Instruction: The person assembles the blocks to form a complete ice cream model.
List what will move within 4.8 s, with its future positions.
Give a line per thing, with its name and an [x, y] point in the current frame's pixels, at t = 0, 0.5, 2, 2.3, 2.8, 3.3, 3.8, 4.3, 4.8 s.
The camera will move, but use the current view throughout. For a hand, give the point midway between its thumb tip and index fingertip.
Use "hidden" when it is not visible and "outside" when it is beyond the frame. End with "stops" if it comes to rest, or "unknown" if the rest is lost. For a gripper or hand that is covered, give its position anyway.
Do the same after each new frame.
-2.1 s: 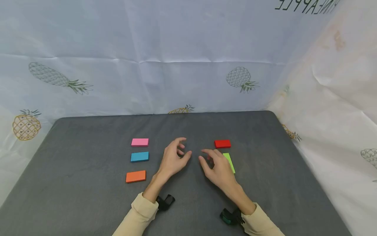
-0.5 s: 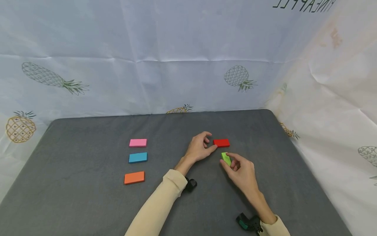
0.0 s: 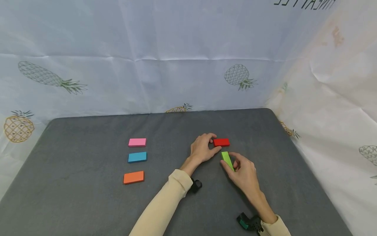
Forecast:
red block: [221, 142] [221, 142] [216, 145] [212, 147] [201, 150] [193, 155] [188, 158] [186, 159] [186, 160]
lime green block: [227, 161] [227, 161] [224, 161] [221, 163] [213, 166] [203, 172] [195, 179] [193, 180] [190, 180]
left hand: [219, 143] [219, 142] [215, 147] [211, 149] [200, 152] [191, 159] [186, 162] stops
right hand: [225, 160] [225, 160] [222, 162] [218, 163] [209, 166] [199, 172] [190, 179] [188, 181] [186, 181]

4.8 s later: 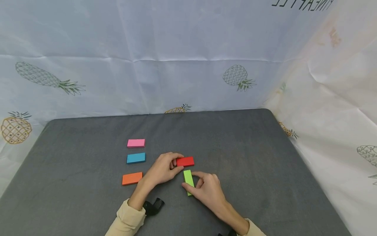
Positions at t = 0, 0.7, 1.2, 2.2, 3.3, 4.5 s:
right hand: [185, 182] [185, 180] [185, 179] [185, 178] [185, 178] [189, 167]

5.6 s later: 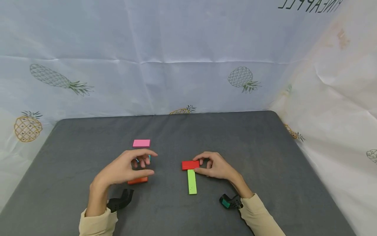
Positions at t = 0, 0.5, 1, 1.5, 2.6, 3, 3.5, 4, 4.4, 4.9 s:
orange block: [138, 180] [138, 180] [138, 180] [138, 180] [138, 178] [140, 177] [144, 171] [148, 160] [153, 156] [159, 153]
left hand: [154, 168] [129, 172] [128, 177] [130, 181] [130, 186] [132, 184] [138, 178] [142, 167] [148, 162] [154, 158]

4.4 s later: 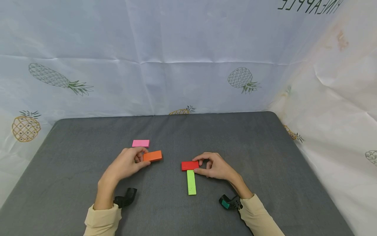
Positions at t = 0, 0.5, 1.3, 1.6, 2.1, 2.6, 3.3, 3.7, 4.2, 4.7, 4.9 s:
orange block: [153, 156] [158, 153] [169, 156] [173, 156] [176, 157] [178, 158] [178, 158] [179, 157] [183, 156] stops
left hand: [148, 162] [153, 158] [165, 160] [168, 160] [172, 161] [174, 161] [171, 161] [172, 160] [177, 158] stops

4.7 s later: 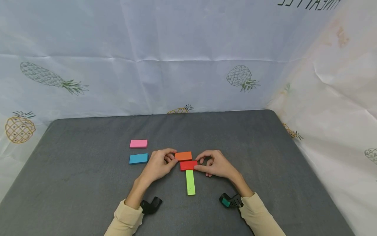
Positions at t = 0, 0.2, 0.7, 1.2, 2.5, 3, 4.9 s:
right hand: [195, 167] [195, 168] [195, 168] [196, 167] [196, 169] [196, 169] [194, 158]

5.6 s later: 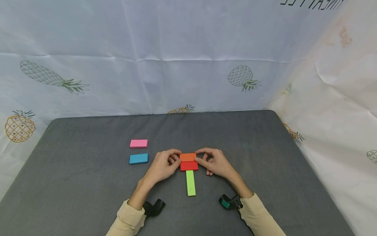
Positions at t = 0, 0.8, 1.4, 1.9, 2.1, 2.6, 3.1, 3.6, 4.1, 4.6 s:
left hand: [181, 159] [175, 159] [157, 155] [137, 159] [135, 161] stops

